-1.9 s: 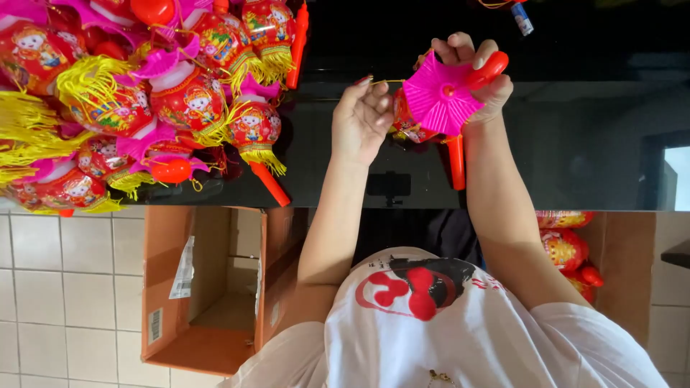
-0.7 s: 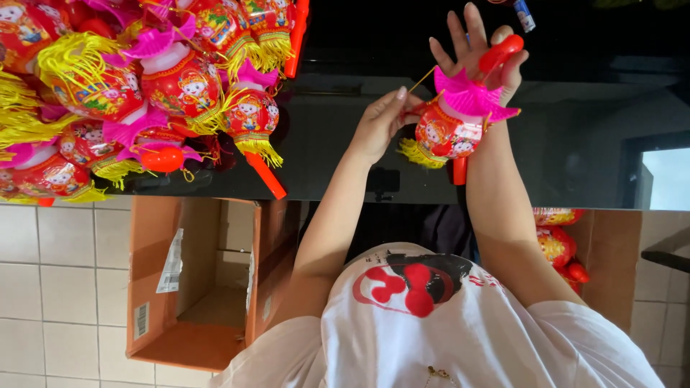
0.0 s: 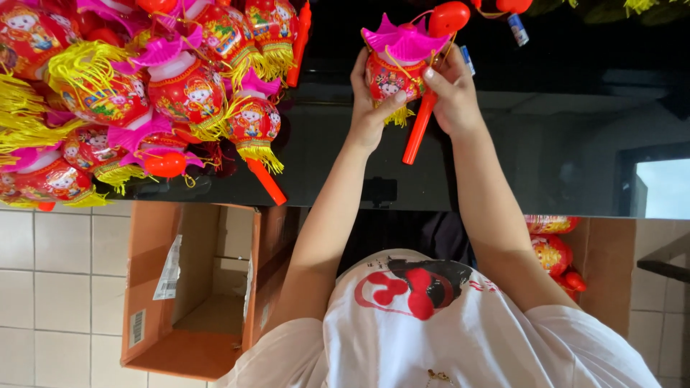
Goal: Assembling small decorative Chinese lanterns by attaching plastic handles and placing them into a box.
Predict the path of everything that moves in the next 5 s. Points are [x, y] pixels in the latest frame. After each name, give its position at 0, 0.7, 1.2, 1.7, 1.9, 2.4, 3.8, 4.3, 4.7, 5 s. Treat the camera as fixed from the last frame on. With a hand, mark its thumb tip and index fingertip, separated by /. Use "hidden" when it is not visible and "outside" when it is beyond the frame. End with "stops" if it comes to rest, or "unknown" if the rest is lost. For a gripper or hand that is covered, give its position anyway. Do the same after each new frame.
red lantern with pink roof and yellow tassel: [397, 69] [387, 59] [389, 60] [415, 72] [422, 68] [429, 67] [453, 64] [462, 48] stops
red plastic lantern handle: [419, 127] [424, 91] [426, 99] hidden hidden hidden [469, 94] [453, 96] [442, 98] [442, 99]
left hand: [402, 95]/[369, 49] [402, 89]/[376, 44] [398, 94]/[376, 48] [411, 111]/[395, 49] [410, 104]/[390, 43] [411, 95]/[390, 74] [394, 77]/[395, 51] [421, 110]/[418, 107] [414, 98]/[410, 83] [415, 100]/[418, 86]
right hand: [426, 73]/[428, 41] [410, 83]/[417, 81] [425, 84]/[427, 78] [403, 105]/[421, 59] [407, 98]/[425, 57] [407, 98]/[426, 65] [467, 88]/[463, 56] [483, 71]/[490, 33] [473, 74]/[498, 29] [476, 70]/[503, 29]

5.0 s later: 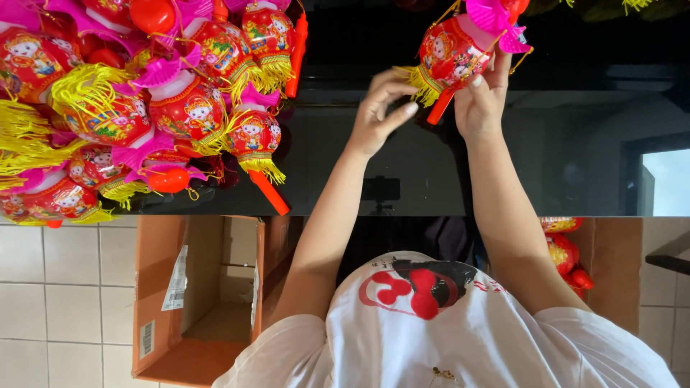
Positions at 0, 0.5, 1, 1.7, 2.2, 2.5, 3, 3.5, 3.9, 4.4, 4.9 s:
red lantern with pink roof and yellow tassel: [457, 50] [447, 54] [459, 50] [482, 64] [488, 54] [439, 69] [390, 91] [368, 94] [404, 118] [441, 116] [431, 160]
red plastic lantern handle: [441, 105] [439, 107] [445, 105] hidden hidden hidden [440, 112] [504, 78] [536, 42] [488, 75] [487, 53]
left hand: [414, 107]/[416, 93] [417, 130]/[436, 109] [416, 123]/[429, 122] [416, 96]/[421, 94] [416, 118]/[412, 69] [423, 131]/[373, 23] [396, 136]/[362, 52] [375, 130]/[341, 55] [396, 149]/[393, 91] [351, 116]/[350, 50] [389, 140]/[428, 135]
right hand: [473, 75]/[499, 33] [461, 82]/[486, 33] [480, 71]/[497, 34] [495, 95]/[498, 47] [495, 93]/[507, 44] [443, 124]/[475, 39] [551, 95]/[506, 110] [487, 81]/[499, 56] [526, 44]/[549, 12] [512, 73]/[500, 26] [522, 60]/[483, 46]

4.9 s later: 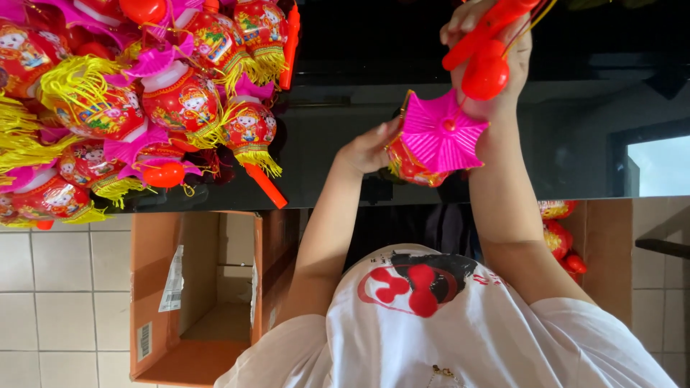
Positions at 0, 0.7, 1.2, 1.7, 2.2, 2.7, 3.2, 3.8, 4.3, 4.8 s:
red lantern with pink roof and yellow tassel: [429, 144] [371, 98] [348, 70] [360, 61] [362, 58] [359, 57] [360, 59] [356, 61] [356, 22] [356, 22]
red plastic lantern handle: [483, 32] [499, 49] [467, 68] [460, 63] [461, 62] [454, 69] [448, 75] [432, 68] [437, 65] [426, 67]
left hand: [387, 127]/[425, 122] [365, 117]/[345, 80] [349, 85]/[332, 62] [349, 86]/[336, 56] [355, 87]/[347, 57] [354, 87]/[346, 61] [355, 86]/[345, 60] [361, 87]/[304, 68] [438, 53]/[435, 30] [412, 54]/[423, 33]
right hand: [519, 37]/[479, 26] [505, 34]/[497, 26] [462, 70]/[457, 48] [467, 56]/[443, 56] [468, 58]/[443, 62] [461, 66]/[437, 71] [450, 69]/[431, 73] [437, 75]/[423, 49] [456, 62]/[429, 57] [455, 63]/[414, 69]

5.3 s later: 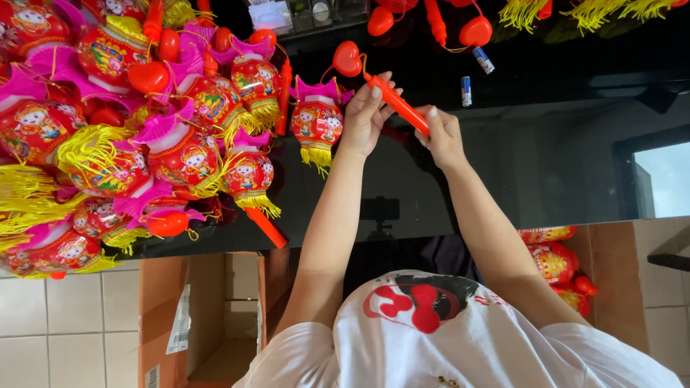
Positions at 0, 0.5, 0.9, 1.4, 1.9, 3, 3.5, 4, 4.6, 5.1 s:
blue and silver battery: [467, 91] [467, 91] [467, 91] [467, 91] [467, 91] [467, 91] [436, 91] hidden hidden hidden
blue and silver battery: [483, 60] [483, 60] [483, 60] [483, 60] [483, 60] [483, 60] [483, 60] [466, 63] [445, 67] [430, 79]
left hand: [377, 90]/[387, 75] [377, 92]/[385, 78] [371, 88]/[380, 76] [376, 89]/[384, 77] [377, 90]/[386, 77] [388, 87]/[394, 92] [395, 98]/[398, 105] [397, 98]/[400, 114] [391, 94]/[396, 108] [391, 94]/[394, 110]
right hand: [431, 107]/[408, 119] [422, 121]/[423, 105] [423, 114]/[433, 103] [422, 115]/[431, 109] [424, 114]/[438, 82] [452, 93]/[481, 72] [434, 88]/[430, 82] [465, 52]/[465, 42] [447, 79]/[460, 43] [425, 83]/[428, 48]

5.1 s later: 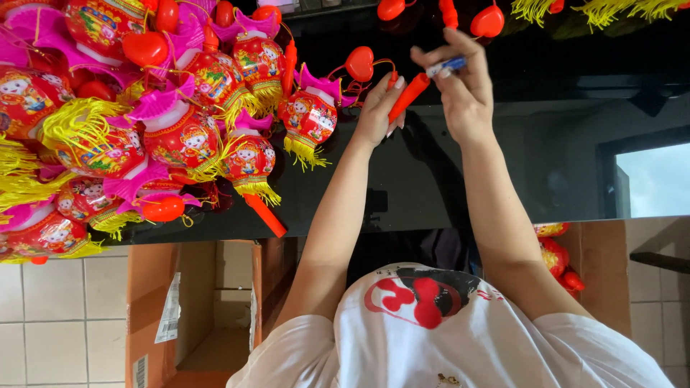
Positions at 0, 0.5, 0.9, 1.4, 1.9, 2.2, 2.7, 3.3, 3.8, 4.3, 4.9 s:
red plastic lantern handle: [408, 97] [405, 101] [422, 80] [409, 97] [409, 96] [405, 89] [412, 96] [411, 100] [417, 105] stops
blue and silver battery: [446, 67] [445, 59] [444, 54] [394, 74] hidden hidden hidden hidden hidden hidden hidden
left hand: [402, 82]/[403, 99] [404, 81]/[405, 96] [393, 72]/[408, 84] [377, 69]/[385, 61] [393, 74]/[392, 65] [393, 75]/[398, 59] [400, 81]/[405, 66] [401, 79]/[405, 63] [404, 82]/[407, 63] [401, 85]/[401, 71] [400, 89]/[404, 71]
right hand: [440, 71]/[446, 35] [418, 83]/[403, 57] [411, 91]/[408, 85] [407, 107]/[410, 91] [407, 106]/[422, 94] [416, 103]/[409, 98] [418, 99]/[415, 104] [412, 109]/[414, 95] [428, 93]/[408, 90] [411, 106]/[404, 94] [411, 109]/[406, 104]

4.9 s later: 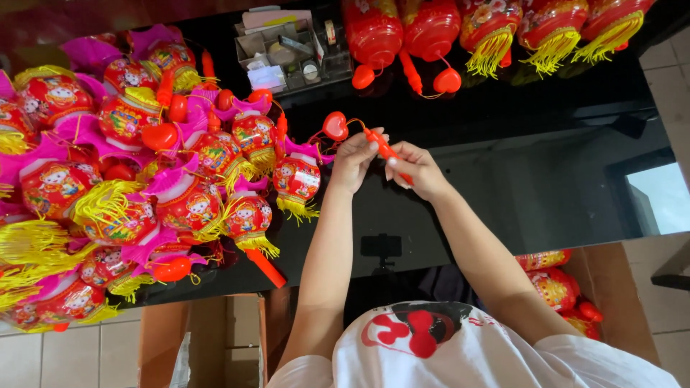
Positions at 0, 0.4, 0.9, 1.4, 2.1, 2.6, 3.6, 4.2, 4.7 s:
red lantern with pink roof and yellow tassel: [296, 177] [296, 177] [296, 177] [296, 177] [296, 177] [296, 177] [329, 148] [354, 136] [360, 134]
red plastic lantern handle: [390, 157] [396, 163] [393, 162] [386, 151] [388, 151] [389, 151] [414, 139] [419, 135] [406, 140]
left hand: [378, 144]/[379, 129] [377, 147]/[385, 130] [380, 144]/[382, 128] [382, 136]/[386, 126] [387, 142]/[387, 133] [385, 143]/[386, 133] [347, 168]/[317, 116] [313, 140]/[363, 119] [325, 145]/[372, 124]
right hand: [389, 160]/[384, 156] [402, 145]/[394, 183] [395, 152]/[382, 157] [385, 150]/[375, 150] [385, 153]/[381, 165] [384, 152]/[381, 165] [417, 127]/[399, 123] [430, 125]/[408, 123] [417, 131]/[396, 131]

